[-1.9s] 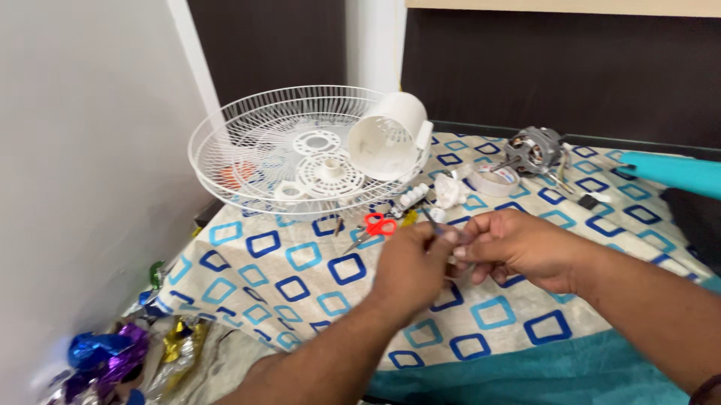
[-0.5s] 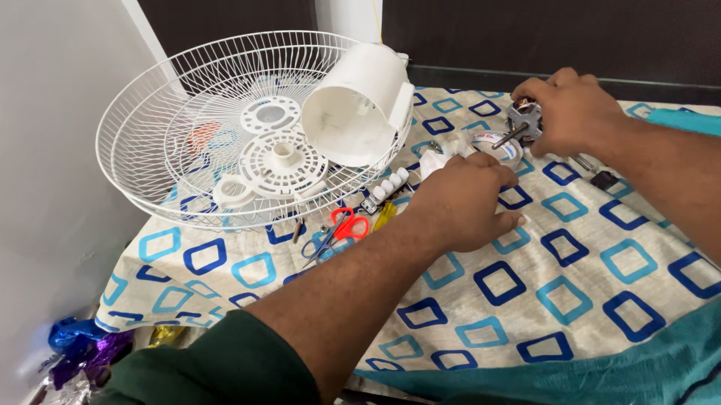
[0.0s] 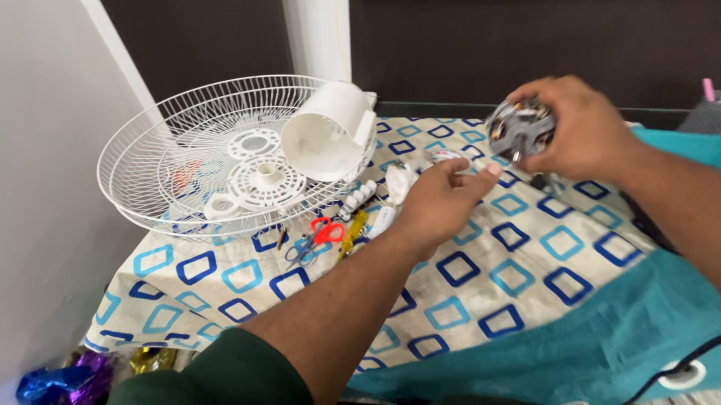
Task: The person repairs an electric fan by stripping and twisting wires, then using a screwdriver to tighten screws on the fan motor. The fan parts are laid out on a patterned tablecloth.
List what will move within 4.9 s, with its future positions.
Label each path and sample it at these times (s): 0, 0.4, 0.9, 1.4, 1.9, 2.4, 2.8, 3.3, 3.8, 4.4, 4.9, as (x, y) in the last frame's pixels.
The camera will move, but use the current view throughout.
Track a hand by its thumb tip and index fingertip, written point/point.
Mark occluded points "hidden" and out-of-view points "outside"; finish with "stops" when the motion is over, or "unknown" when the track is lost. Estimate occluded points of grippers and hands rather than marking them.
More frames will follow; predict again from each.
grey metal fan motor: (522, 130) (504, 167) (493, 181) (491, 173) (480, 177) (513, 170) (525, 190) (494, 228) (485, 180) (484, 185) (496, 185)
left hand: (497, 171)/(470, 167) (458, 175)/(468, 190) (472, 173)/(472, 179) (505, 188)/(469, 153) (479, 182)/(465, 163) (512, 212)/(468, 131) (453, 146)/(445, 175) (479, 179)/(486, 185) (465, 146)/(450, 156) (463, 148)/(457, 177) (413, 231)/(402, 210)
right hand: (521, 168)/(517, 101) (496, 202)/(503, 134) (534, 153)/(473, 184) (532, 142)/(481, 193) (507, 189)/(496, 207) (551, 138)/(503, 156) (550, 159)/(495, 170) (504, 198)/(492, 180) (501, 207)/(505, 176) (499, 215)/(524, 181) (519, 214)/(546, 186)

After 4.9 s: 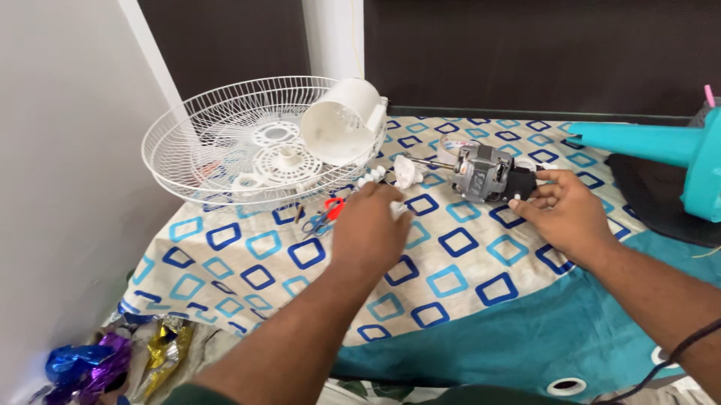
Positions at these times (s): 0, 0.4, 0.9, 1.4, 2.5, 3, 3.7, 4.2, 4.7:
grey metal fan motor: (490, 175) (469, 175) (469, 175) (469, 175) (493, 180) (481, 176) stops
yellow-handled screwdriver: (343, 220) (343, 220) (386, 218) (555, 182) (564, 204) (521, 210) (531, 228) (522, 213) (530, 213)
left hand: (409, 217)/(399, 198) (327, 242)/(324, 239) (357, 237)/(362, 228) (456, 214)/(466, 136) (488, 214)/(486, 152) (486, 213)/(476, 148) stops
right hand: (512, 204)/(538, 178) (532, 181)/(533, 188) (529, 203)/(512, 213) (566, 185)/(549, 199) (572, 203)/(551, 214) (527, 221)/(516, 223) (533, 219)/(514, 229) (521, 217)/(520, 226) (529, 224)/(534, 213)

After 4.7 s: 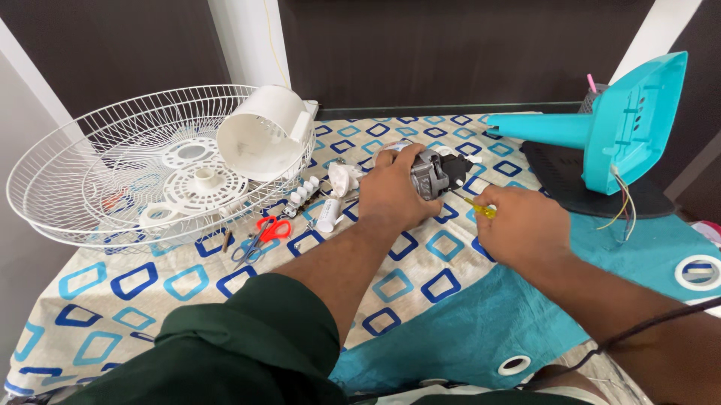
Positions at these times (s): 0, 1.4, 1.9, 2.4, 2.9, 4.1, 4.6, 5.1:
yellow-handled screwdriver: (480, 207) (469, 194) (480, 201) (478, 201) (470, 204) (472, 225) (483, 219) (469, 202)
right hand: (480, 219)/(484, 207) (473, 189)/(485, 186) (467, 199)/(488, 182) (470, 208)/(489, 184) (461, 210)/(479, 190) (477, 215)/(460, 223) (476, 206)/(470, 212) (465, 200)/(468, 212)

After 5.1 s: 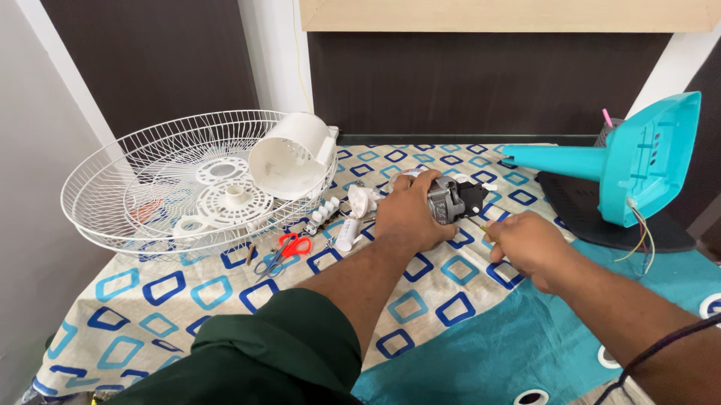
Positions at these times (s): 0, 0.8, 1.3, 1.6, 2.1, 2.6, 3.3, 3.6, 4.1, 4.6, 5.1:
yellow-handled screwdriver: (486, 228) (495, 230) (486, 228) (486, 232) (496, 247) (493, 249) (480, 259) (480, 255) (494, 250) (488, 249) (494, 254)
right hand: (482, 226)/(484, 238) (484, 242)/(493, 236) (487, 234)/(495, 226) (490, 225)/(486, 237) (473, 239)/(480, 235) (477, 226)/(475, 235) (477, 234)/(466, 246) (475, 231)/(467, 242) (475, 219)/(475, 242) (474, 229)/(468, 234) (474, 226)/(471, 241)

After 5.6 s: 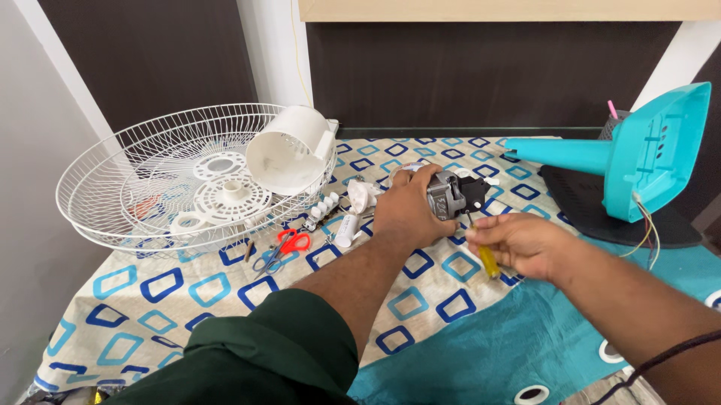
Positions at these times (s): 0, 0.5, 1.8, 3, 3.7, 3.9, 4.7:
yellow-handled screwdriver: (484, 252) (533, 242) hidden (542, 247) hidden hidden (541, 252)
right hand: (474, 232)/(474, 227) (507, 242)/(526, 218) (470, 213)/(465, 218) (466, 221)/(470, 228) (476, 210)/(470, 215) (473, 207)/(468, 211) (517, 243)/(538, 240)

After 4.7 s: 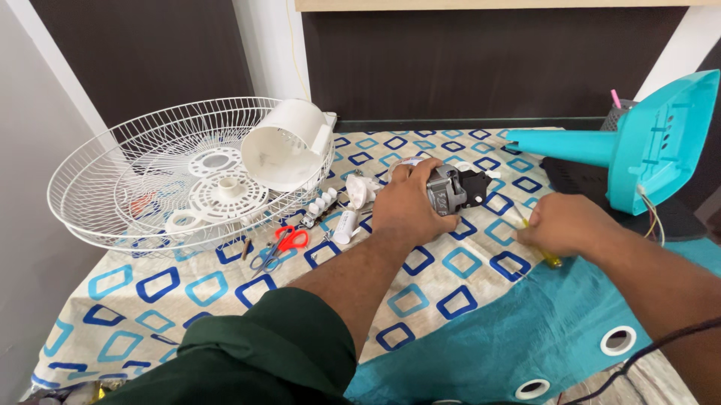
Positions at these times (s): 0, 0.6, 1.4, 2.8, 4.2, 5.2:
yellow-handled screwdriver: (541, 244) (498, 243) (483, 249) (484, 235) (493, 231) (494, 233)
right hand: (517, 236)/(538, 232) (496, 227)/(483, 240) (490, 238)/(470, 242) (497, 232)/(475, 238) (487, 211)/(481, 229) (494, 221)/(474, 231)

